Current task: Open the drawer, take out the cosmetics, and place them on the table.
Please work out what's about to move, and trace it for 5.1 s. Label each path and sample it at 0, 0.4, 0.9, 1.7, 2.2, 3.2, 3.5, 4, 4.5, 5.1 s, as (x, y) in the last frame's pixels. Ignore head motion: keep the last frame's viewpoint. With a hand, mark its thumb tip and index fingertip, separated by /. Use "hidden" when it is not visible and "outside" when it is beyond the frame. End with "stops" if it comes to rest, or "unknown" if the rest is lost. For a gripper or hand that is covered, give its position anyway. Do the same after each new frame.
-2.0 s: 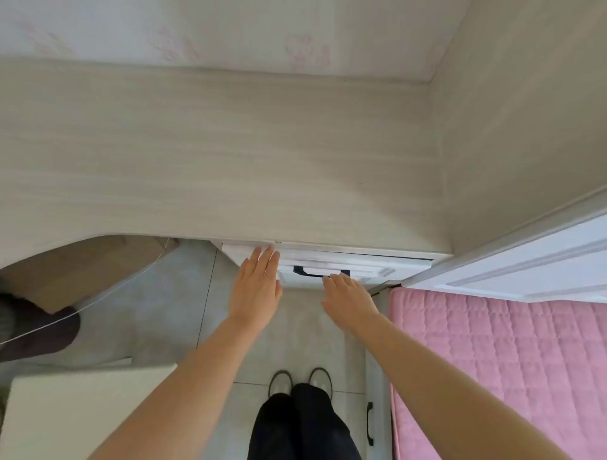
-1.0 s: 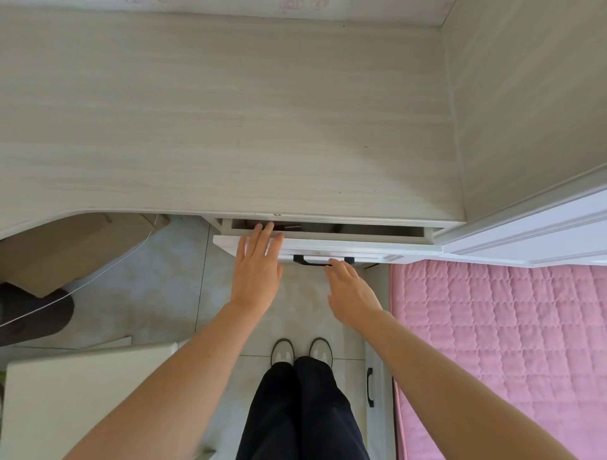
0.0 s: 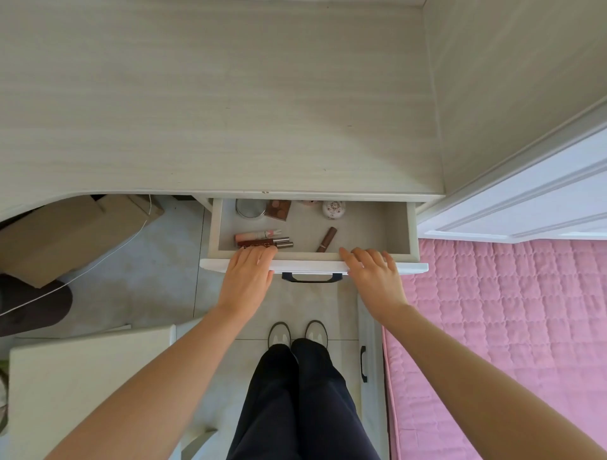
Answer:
white drawer with black handle: (314, 237) (314, 257) (315, 269) (317, 282) stops
round silver compact with ring: (250, 207) (250, 207) (250, 207) (250, 207) (251, 254) (258, 257) (252, 241) (207, 149) (206, 92) (219, 101)
ornate blue and gold compact: (309, 202) (309, 202) (309, 202) (309, 202) (300, 231) (300, 244) (298, 227) (267, 130) (250, 76) (255, 96)
left hand: (267, 276)/(271, 255) (262, 323)/(268, 301) (257, 366)/(273, 334) (266, 284)/(265, 272) (258, 275)/(246, 240) (271, 278)/(258, 242) (275, 262)/(254, 219) (221, 172)/(202, 121) (211, 113)/(205, 71) (221, 122)/(222, 83)
right hand: (363, 281)/(350, 254) (368, 325)/(351, 298) (366, 359)/(352, 332) (333, 280)/(330, 268) (304, 262)/(311, 230) (307, 277)/(304, 241) (300, 263)/(305, 221) (274, 174)/(279, 128) (255, 111)/(258, 72) (260, 123)/(253, 90)

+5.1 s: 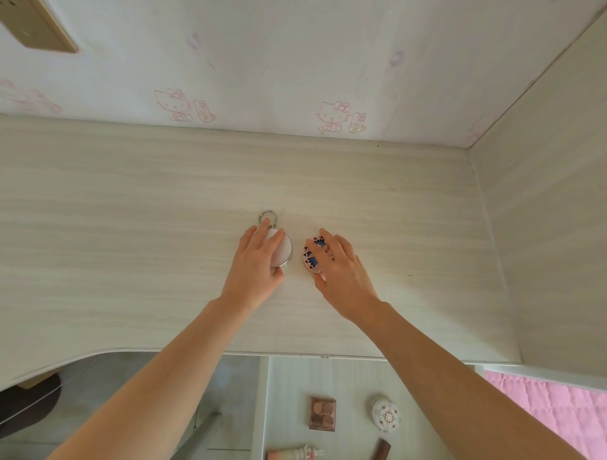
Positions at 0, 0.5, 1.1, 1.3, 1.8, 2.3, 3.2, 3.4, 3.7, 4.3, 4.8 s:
square brown eyeshadow palette: (322, 414) (322, 414) (322, 414) (322, 414) (322, 414) (325, 412) (317, 433) (314, 437) (293, 407) (275, 313) (274, 305)
round white patterned jar: (385, 414) (385, 414) (385, 414) (385, 414) (385, 414) (382, 412) (389, 435) (386, 434) (366, 397) (330, 312) (322, 304)
left hand: (276, 266)/(280, 228) (284, 260)/(286, 225) (302, 370)/(312, 347) (323, 429)/(329, 404) (325, 424)/(314, 398) (331, 416)/(313, 395) (323, 421)/(317, 411) (319, 420)/(312, 413) (291, 389)/(290, 383) (277, 301)/(276, 296) (274, 297)/(266, 287)
right hand: (317, 271)/(312, 237) (318, 264)/(313, 228) (366, 380)/(363, 338) (381, 442)/(378, 399) (384, 442)/(392, 400) (374, 427)/(386, 390) (379, 451)/(383, 409) (374, 451)/(382, 407) (355, 416)/(362, 370) (319, 329)/(327, 288) (313, 318)/(323, 279)

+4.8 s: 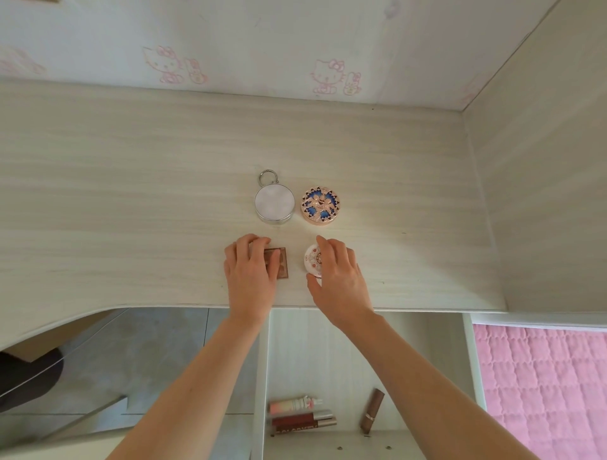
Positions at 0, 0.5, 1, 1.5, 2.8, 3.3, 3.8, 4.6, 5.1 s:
square brown eyeshadow palette: (273, 263) (275, 254) (280, 241) stops
round white patterned jar: (320, 261) (321, 254) (320, 242) stops
peach tube with decorative white cap: (294, 405) (294, 405) (294, 405) (294, 405) (305, 402) (303, 395) (311, 399) (304, 392) (306, 384)
red lip gloss with silver cap: (301, 418) (301, 418) (301, 418) (301, 418) (301, 418) (301, 418) (301, 418) (305, 402) (307, 388)
brown lipstick with gold band: (372, 411) (372, 411) (372, 411) (372, 411) (368, 417) (363, 408) (329, 419) (315, 425) (309, 423)
left hand: (273, 254)/(265, 246) (281, 269)/(278, 252) (286, 255)/(282, 237) (297, 324)/(296, 308) (296, 401)/(301, 390) (302, 402)/(300, 392) (307, 411)/(307, 405) (303, 396)/(299, 392) (300, 388)/(299, 379)
right hand: (311, 273)/(320, 236) (322, 274)/(317, 244) (321, 265)/(320, 226) (356, 318)/(356, 284) (386, 410)/(368, 398) (377, 409)/(362, 395) (335, 429)/(329, 424) (317, 425)/(318, 423) (310, 430)/(316, 432)

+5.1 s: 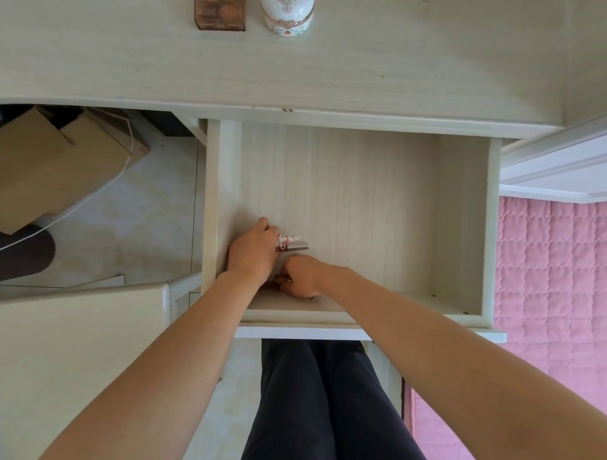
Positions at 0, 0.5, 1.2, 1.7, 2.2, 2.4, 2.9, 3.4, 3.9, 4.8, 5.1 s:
peach tube with decorative white cap: (281, 242) (278, 233) (315, 235) (344, 129) outside outside outside outside outside outside outside
red lip gloss with silver cap: (284, 248) (285, 235) (323, 241) (354, 152) (381, 38) (381, 16) outside stops
slim brown lettered cosmetic tube: (272, 284) (300, 283) (365, 252) (397, 157) (405, 30) (401, 6) outside outside stops
brown lipstick with gold band: (284, 280) (303, 275) (396, 266) (433, 161) (436, 11) outside outside outside outside outside outside
left hand: (273, 245)/(273, 236) (281, 241)/(273, 238) (328, 237)/(328, 239) (359, 139)/(358, 145) (385, 20)/(378, 23) outside/(375, 5) outside outside outside (361, 251)/(359, 209) (353, 330)/(345, 281)
right hand: (282, 284)/(290, 287) (307, 286)/(297, 274) (374, 266)/(371, 257) (408, 167)/(405, 155) (412, 29)/(411, 20) (410, 5)/outside outside outside outside (428, 232)/(421, 198) (401, 317)/(400, 277)

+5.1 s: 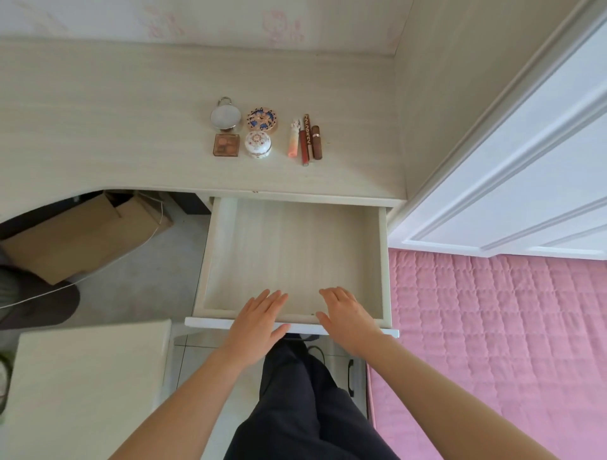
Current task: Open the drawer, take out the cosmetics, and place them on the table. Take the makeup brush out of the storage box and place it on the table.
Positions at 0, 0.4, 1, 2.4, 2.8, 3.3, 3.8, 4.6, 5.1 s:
white drawer with black handle: (295, 266) (297, 266) (296, 266) (298, 225) (299, 225) (299, 225) (298, 215) (299, 210) (311, 211)
left hand: (289, 319)/(287, 290) (265, 331)/(279, 302) (234, 351)/(272, 315) (259, 243)/(265, 232) (248, 243)/(247, 243) (254, 230)/(253, 234) (255, 214)/(255, 217) (253, 213)/(250, 213) (276, 216)/(273, 207)
right hand: (318, 309)/(321, 287) (320, 337)/(311, 305) (334, 337)/(310, 305) (343, 246)/(323, 227) (352, 251)/(347, 254) (341, 237)/(342, 241) (347, 223)/(343, 227) (348, 217)/(337, 207) (354, 236)/(355, 230)

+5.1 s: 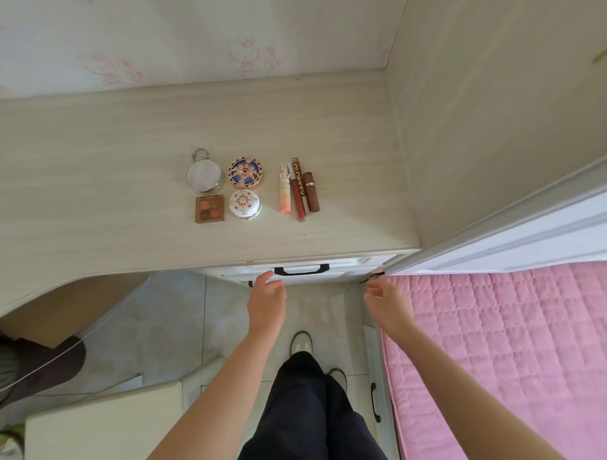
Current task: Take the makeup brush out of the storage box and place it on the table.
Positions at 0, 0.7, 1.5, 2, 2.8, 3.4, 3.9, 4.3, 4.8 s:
left hand: (278, 285)/(274, 272) (396, 341)/(412, 313) outside outside outside outside outside outside outside
right hand: (368, 296)/(367, 283) (429, 381)/(452, 356) outside outside outside unknown

